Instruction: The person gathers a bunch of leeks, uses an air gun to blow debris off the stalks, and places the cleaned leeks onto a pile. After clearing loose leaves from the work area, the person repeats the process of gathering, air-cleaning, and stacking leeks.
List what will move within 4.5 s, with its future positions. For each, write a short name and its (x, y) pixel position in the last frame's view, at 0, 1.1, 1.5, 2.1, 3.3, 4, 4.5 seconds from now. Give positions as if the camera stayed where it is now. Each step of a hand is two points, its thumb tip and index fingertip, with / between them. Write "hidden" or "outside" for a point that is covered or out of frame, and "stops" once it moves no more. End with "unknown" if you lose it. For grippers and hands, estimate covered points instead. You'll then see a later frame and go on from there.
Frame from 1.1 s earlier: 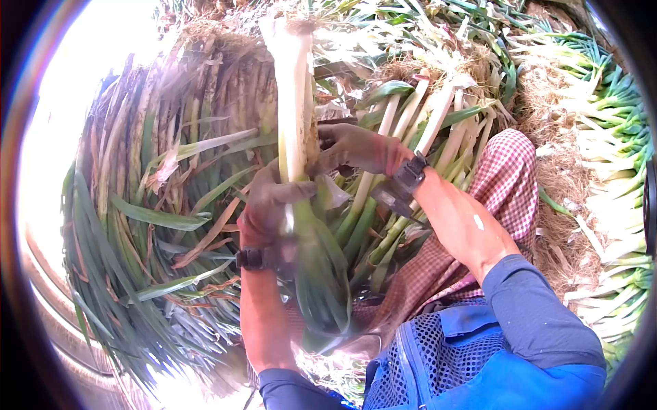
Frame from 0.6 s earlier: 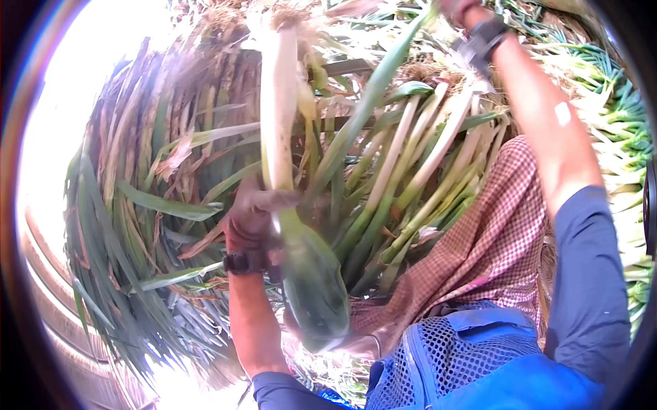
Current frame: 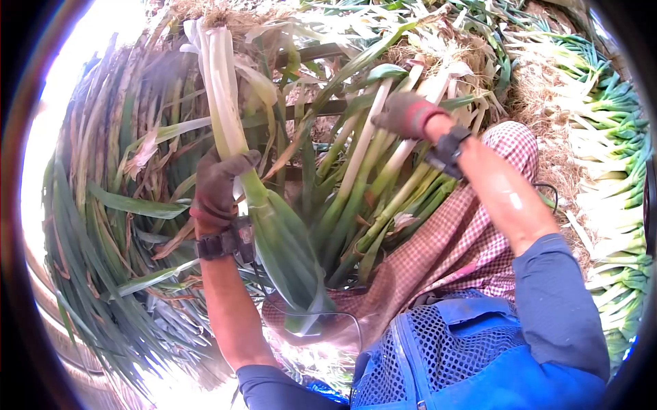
bunch of leeks: (248, 179) (305, 161) (280, 182) (97, 365) (173, 379) (242, 346) (241, 332)
single leek with white stalk: (354, 166) (337, 134) (305, 147) hidden hidden hidden hidden
yellow-green outer leek leaves: hidden hidden hidden outside (163, 315) (457, 7) (340, 88)
left hand: (248, 152)/(250, 143) (327, 156)/(316, 132) (322, 194)/(254, 156) unknown
right hand: (376, 116)/(394, 113) (329, 89)/(323, 96) (261, 95)/(252, 89) unknown

